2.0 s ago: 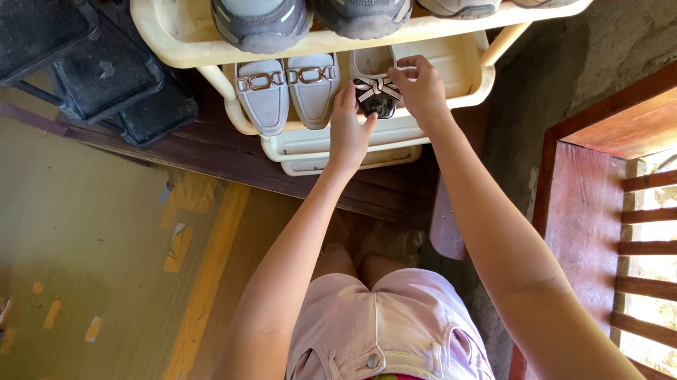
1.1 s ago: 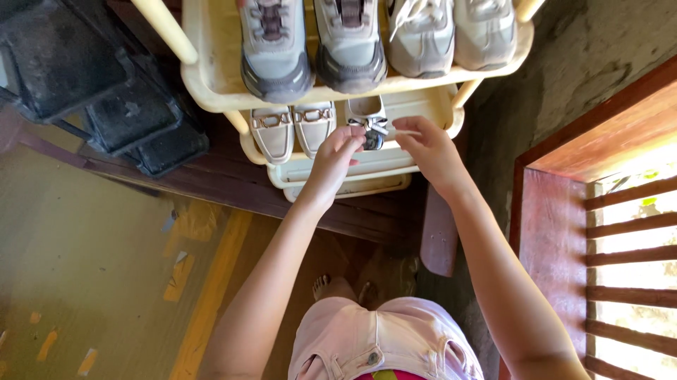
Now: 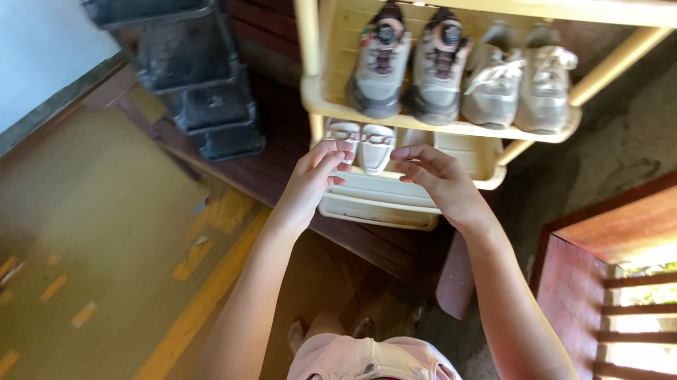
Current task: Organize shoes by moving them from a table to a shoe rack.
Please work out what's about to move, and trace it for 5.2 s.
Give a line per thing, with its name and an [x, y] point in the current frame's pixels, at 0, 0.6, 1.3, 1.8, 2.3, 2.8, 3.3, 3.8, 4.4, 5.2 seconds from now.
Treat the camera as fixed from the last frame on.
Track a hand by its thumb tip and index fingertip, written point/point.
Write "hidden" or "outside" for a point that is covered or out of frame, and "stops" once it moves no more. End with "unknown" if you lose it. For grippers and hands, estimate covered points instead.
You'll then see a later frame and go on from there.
left hand: [339, 154]/[351, 151] [141, 225]/[160, 214] outside outside outside outside unknown
right hand: [409, 168]/[396, 157] [220, 214]/[211, 207] outside outside outside outside unknown

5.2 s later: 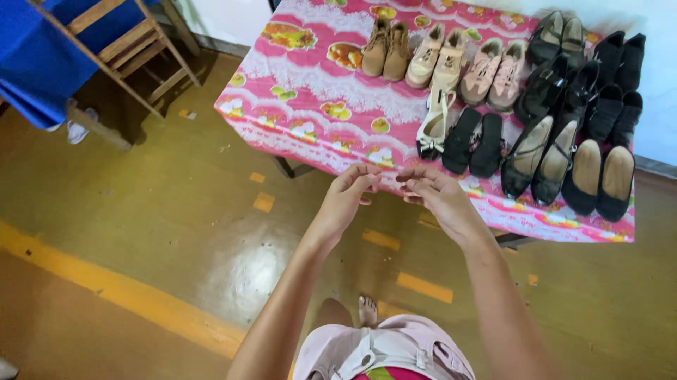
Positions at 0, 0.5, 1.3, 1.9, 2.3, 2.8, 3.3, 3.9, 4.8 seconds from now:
cream slingback shoe with black toe and bow: [434, 127] [434, 127] [434, 127] [434, 127] [410, 141] [407, 144] [414, 118] [439, 79] [437, 130]
left hand: [371, 177]/[379, 174] [357, 109]/[367, 112] [392, 91]/[399, 98] [401, 122]/[399, 125] [401, 147]/[399, 141] [397, 146]/[396, 142] [403, 108]/[403, 115] [420, 63]/[420, 70] [414, 103]/[422, 111]
right hand: [411, 182]/[402, 176] [399, 122]/[392, 117] [429, 109]/[426, 105] [427, 126]/[424, 125] [419, 137]/[423, 130] [417, 141]/[421, 140] [429, 110]/[426, 117] [453, 63]/[460, 66] [438, 125]/[457, 127]

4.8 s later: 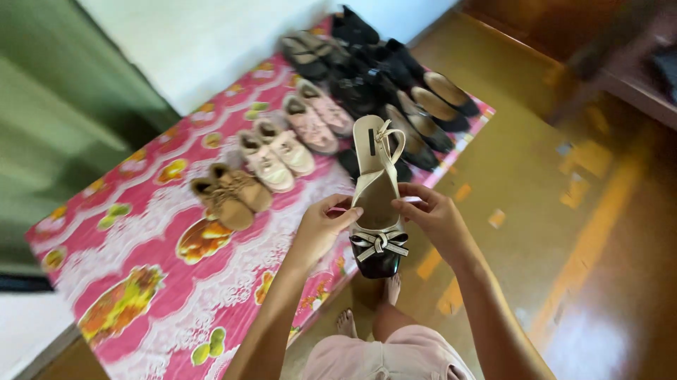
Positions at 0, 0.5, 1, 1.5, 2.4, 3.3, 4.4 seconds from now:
cream slingback shoe with black toe and bow: [377, 201] [535, 268] outside outside outside outside outside
left hand: [359, 211]/[360, 205] [503, 263]/[495, 256] outside outside outside outside outside
right hand: [397, 205]/[395, 189] [557, 282]/[551, 262] outside outside outside outside outside

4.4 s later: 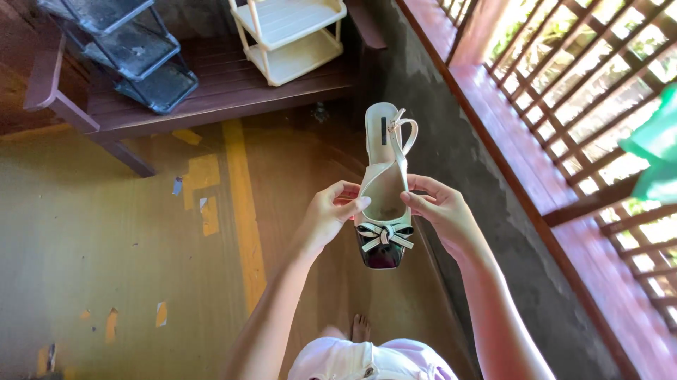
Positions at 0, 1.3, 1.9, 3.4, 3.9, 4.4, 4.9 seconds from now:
cream slingback shoe with black toe and bow: [384, 190] [352, 5] outside outside outside outside outside
left hand: [367, 198]/[365, 194] [341, 5]/[341, 14] outside outside outside outside outside
right hand: [403, 195]/[397, 180] outside outside outside outside outside outside

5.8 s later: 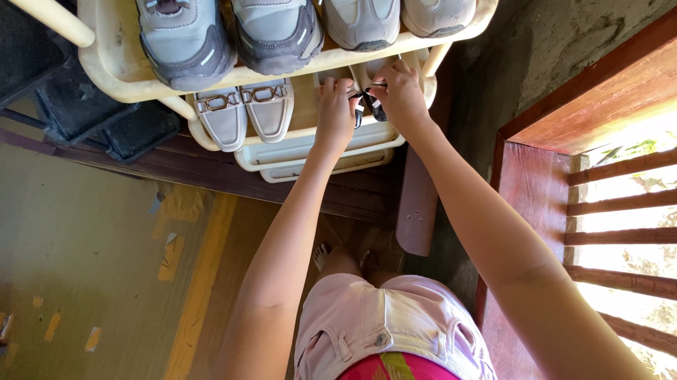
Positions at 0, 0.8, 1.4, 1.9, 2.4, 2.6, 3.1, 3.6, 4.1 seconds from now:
cream slingback shoe with black toe and bow: [338, 81] [335, 94] [315, 99] stops
cream slingback shoe with black toe and bow: [379, 76] [370, 90] stops
left hand: [356, 97]/[352, 83] [272, 133]/[247, 108] [207, 122]/[176, 103] [204, 121]/[174, 99] [193, 129]/[204, 122] [170, 134]/[189, 127] [24, 176]/[60, 160] outside outside
right hand: [372, 91]/[376, 80] [332, 125]/[327, 109] [264, 118]/[272, 101] [263, 118]/[274, 100] [286, 145]/[282, 137] [278, 152]/[270, 144] [189, 167]/[184, 158] [110, 221]/[99, 219] outside

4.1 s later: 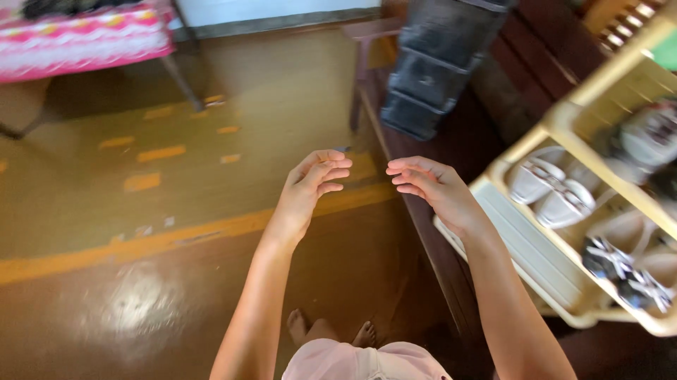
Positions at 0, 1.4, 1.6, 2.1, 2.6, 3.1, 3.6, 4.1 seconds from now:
left hand: [326, 160]/[341, 158] outside outside outside outside outside outside outside
right hand: [405, 171]/[391, 167] outside outside outside outside outside outside outside

